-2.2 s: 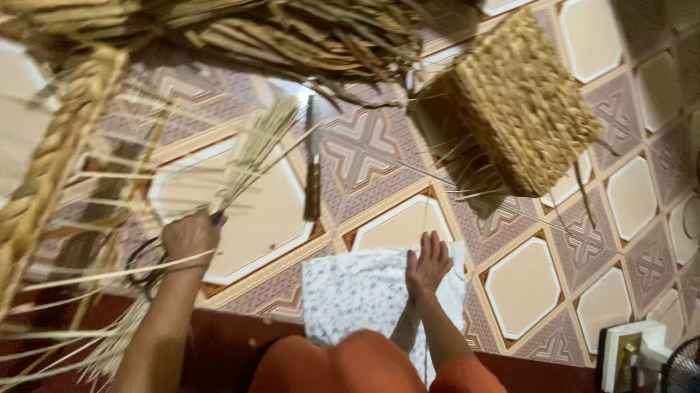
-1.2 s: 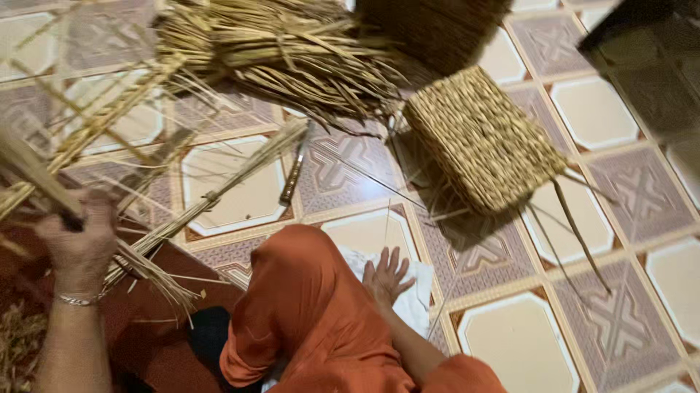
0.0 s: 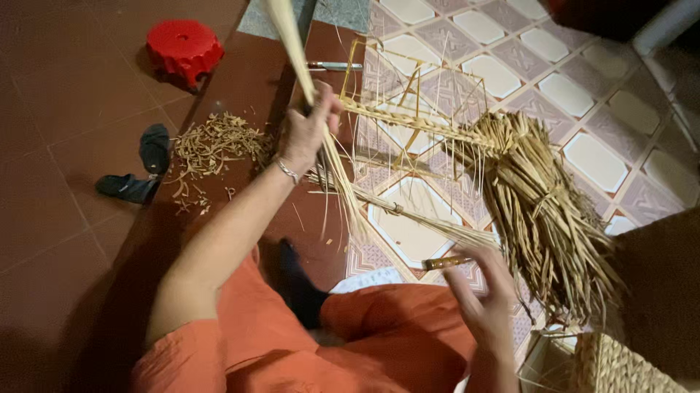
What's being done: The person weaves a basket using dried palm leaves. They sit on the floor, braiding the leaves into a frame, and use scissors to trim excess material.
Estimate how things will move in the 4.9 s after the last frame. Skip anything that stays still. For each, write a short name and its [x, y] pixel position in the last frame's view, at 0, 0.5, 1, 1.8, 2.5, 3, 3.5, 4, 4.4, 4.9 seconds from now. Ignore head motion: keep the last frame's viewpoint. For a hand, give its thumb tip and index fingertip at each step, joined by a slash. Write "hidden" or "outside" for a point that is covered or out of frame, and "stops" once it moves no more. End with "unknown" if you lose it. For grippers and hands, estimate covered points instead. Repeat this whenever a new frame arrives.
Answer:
black-handled scissors: [307, 107] [377, 185] [382, 220] [421, 258] [434, 238] stops
tied bundle of thin pale sticks: [314, 104] [380, 191] [518, 264] [532, 309] [562, 333] [574, 360] [512, 289] [396, 193] [382, 184] [372, 207]
tied bundle of thin pale sticks: [396, 210] [396, 210] [396, 210] [396, 210] [403, 237] [473, 180] [542, 249] stops
left hand: [326, 90]/[339, 112] [390, 211]/[375, 199] [375, 253]/[362, 242] [387, 280]/[396, 268] [368, 256]/[369, 252] [428, 211]/[439, 225] [452, 264]/[465, 268] [342, 191]/[373, 180] [310, 187]/[315, 180] [316, 211]/[318, 218]
right hand: [442, 272]/[454, 250] [352, 223]/[355, 214] [479, 265]/[483, 259] [503, 306]/[500, 298] [522, 323]/[525, 315] [520, 344]/[525, 330] [483, 294]/[482, 279] [407, 213]/[412, 201] [401, 184]/[413, 174] [404, 210]/[397, 201]

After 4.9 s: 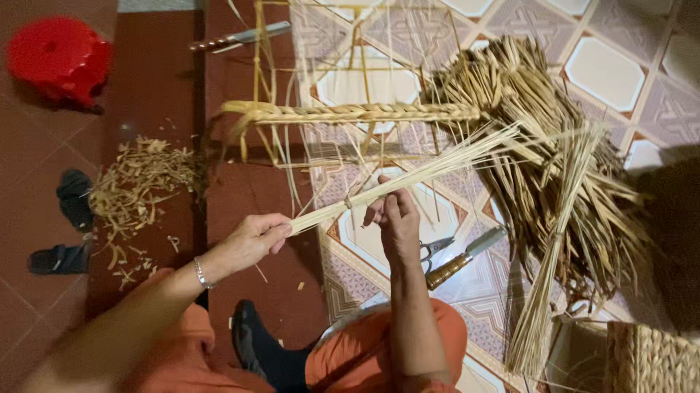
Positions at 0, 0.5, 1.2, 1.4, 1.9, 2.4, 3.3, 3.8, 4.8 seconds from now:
tied bundle of thin pale sticks: [350, 203] [393, 202] [409, 212] [409, 214] [365, 225] [356, 214] [381, 203] [532, 234] [557, 305]
pair of thin pale sticks: hidden hidden [386, 163] [383, 161] [317, 215] [326, 185] [215, 114] [284, 129] [322, 138]
left hand: [287, 227]/[294, 232] [305, 233]/[301, 212] [353, 166]/[348, 175] [346, 160]/[353, 162] [326, 206]/[333, 201] [347, 192]/[345, 188] [229, 103]/[236, 110] [291, 135]/[294, 145] [341, 169]/[340, 165]
right hand: [387, 198]/[378, 186] [407, 204]/[399, 201] [435, 205]/[428, 204] [433, 200]/[426, 197] [369, 204]/[367, 204] [347, 216]/[349, 205] [381, 193]/[380, 193] [576, 210]/[560, 203] [431, 233]/[427, 221]

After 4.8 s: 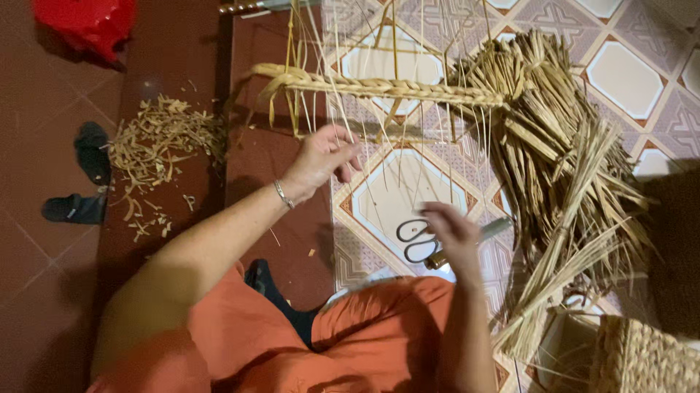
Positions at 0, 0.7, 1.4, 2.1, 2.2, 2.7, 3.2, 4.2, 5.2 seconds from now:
wire basket frame with braided strip: [385, 83] [385, 83] [385, 83] [385, 83] [385, 83] [385, 83] [385, 83] [385, 83] [364, 151]
pair of thin pale sticks: [341, 115] [338, 142] [341, 184] [343, 198] [347, 196] [352, 194] [340, 210] [265, 101] [255, 151]
left hand: [357, 147]/[356, 144] [345, 162]/[345, 160] [347, 187]/[345, 203] [343, 199]/[347, 214] [346, 200]/[347, 214] [348, 197]/[347, 202] [367, 187]/[373, 199] [270, 104]/[271, 105] [244, 159]/[243, 167]
right hand: [437, 220]/[434, 208] [380, 190]/[377, 188] [370, 190]/[370, 183] [354, 193]/[349, 186] [357, 192]/[350, 189] [370, 190]/[364, 184] [407, 183]/[403, 187] [465, 157]/[462, 154] [485, 166]/[491, 159]

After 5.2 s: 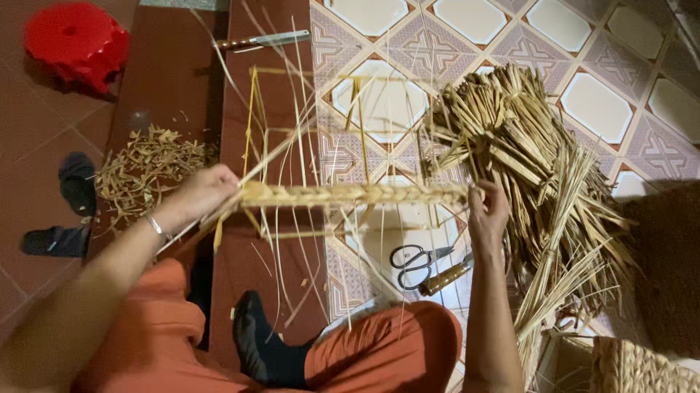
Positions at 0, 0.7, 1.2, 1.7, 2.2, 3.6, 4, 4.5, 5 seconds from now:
wire basket frame with braided strip: [355, 180] [352, 204] [341, 203] [349, 202] [347, 202] [348, 204] [353, 202] [358, 201] [365, 198]
pair of thin pale sticks: [246, 178] [222, 219] [245, 244] [300, 221] [310, 285] [294, 282] [295, 276] [300, 266] [293, 260]
left hand: [235, 186]/[234, 194] [219, 239]/[224, 240] [260, 294]/[261, 291] [303, 224]/[302, 224] [306, 229]/[311, 222] [298, 224]/[294, 222] [292, 210]/[291, 207] [291, 207]/[293, 207] [295, 212]/[301, 206]
right hand: [472, 190]/[478, 182] [408, 204]/[410, 191] [289, 216]/[280, 209] [313, 171]/[307, 168] [244, 188]/[257, 196] [325, 185]/[327, 176] [329, 183]/[331, 179] [321, 196]/[321, 176] [319, 196]/[318, 186]

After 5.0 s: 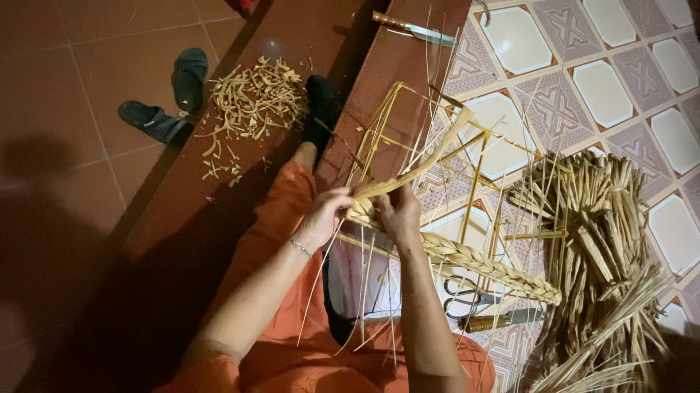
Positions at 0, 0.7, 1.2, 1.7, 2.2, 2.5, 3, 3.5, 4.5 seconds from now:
wire basket frame with braided strip: [457, 224] [456, 228] [451, 226] [453, 229] [451, 228] [452, 231] [433, 232] [352, 189] [311, 198]
pair of thin pale sticks: [332, 238] [324, 241] [324, 233] [323, 227] [321, 229] [319, 235] [298, 234] [224, 185] hidden
left hand: [356, 197]/[362, 194] [357, 191]/[359, 184] [360, 194]/[355, 169] [354, 193]/[354, 175] [354, 193]/[356, 183] [352, 191]/[335, 198] [330, 191]/[323, 200] [261, 150]/[256, 157] [214, 153]/[216, 158]
right hand: [382, 192]/[384, 184] [383, 199]/[397, 185] [427, 254]/[443, 250] [383, 219]/[392, 194] [362, 208]/[372, 195] [364, 212]/[371, 217] [421, 246]/[433, 258] [473, 323]/[474, 329] [503, 253]/[520, 251]

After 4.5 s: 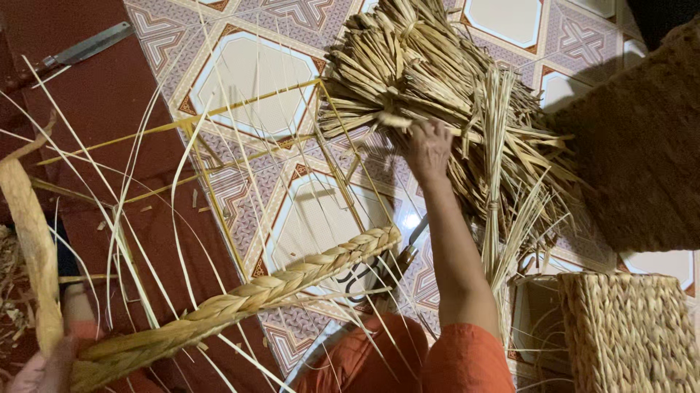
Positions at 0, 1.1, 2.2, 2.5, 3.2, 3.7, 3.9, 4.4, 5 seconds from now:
wire basket frame with braided strip: [219, 257] [314, 200] [309, 203] [311, 205] [320, 198] [318, 195] [317, 195] stops
pair of thin pale sticks: hidden [209, 312] [209, 326] [216, 325] [217, 310] [222, 300] [221, 300] stops
single dried leaf strip: [437, 128] [353, 209] [365, 211] [361, 217] [376, 204] [382, 211] [380, 214] [381, 215] [372, 234]
left hand: [74, 330]/[89, 326] [187, 262]/[177, 256] [198, 290]/[193, 287] [213, 275]/[203, 252] [206, 257]/[197, 244] [209, 244]/[201, 240] [212, 246]/[211, 244] [213, 242]/[214, 244] [200, 242]/[202, 240]
right hand: [404, 141]/[413, 127] [243, 231]/[249, 227] [214, 266]/[236, 255] [229, 273]/[218, 265] [226, 243]/[227, 235] [234, 244]/[218, 228] [230, 244]/[216, 239] [240, 231]/[237, 199] [259, 266]/[276, 262]

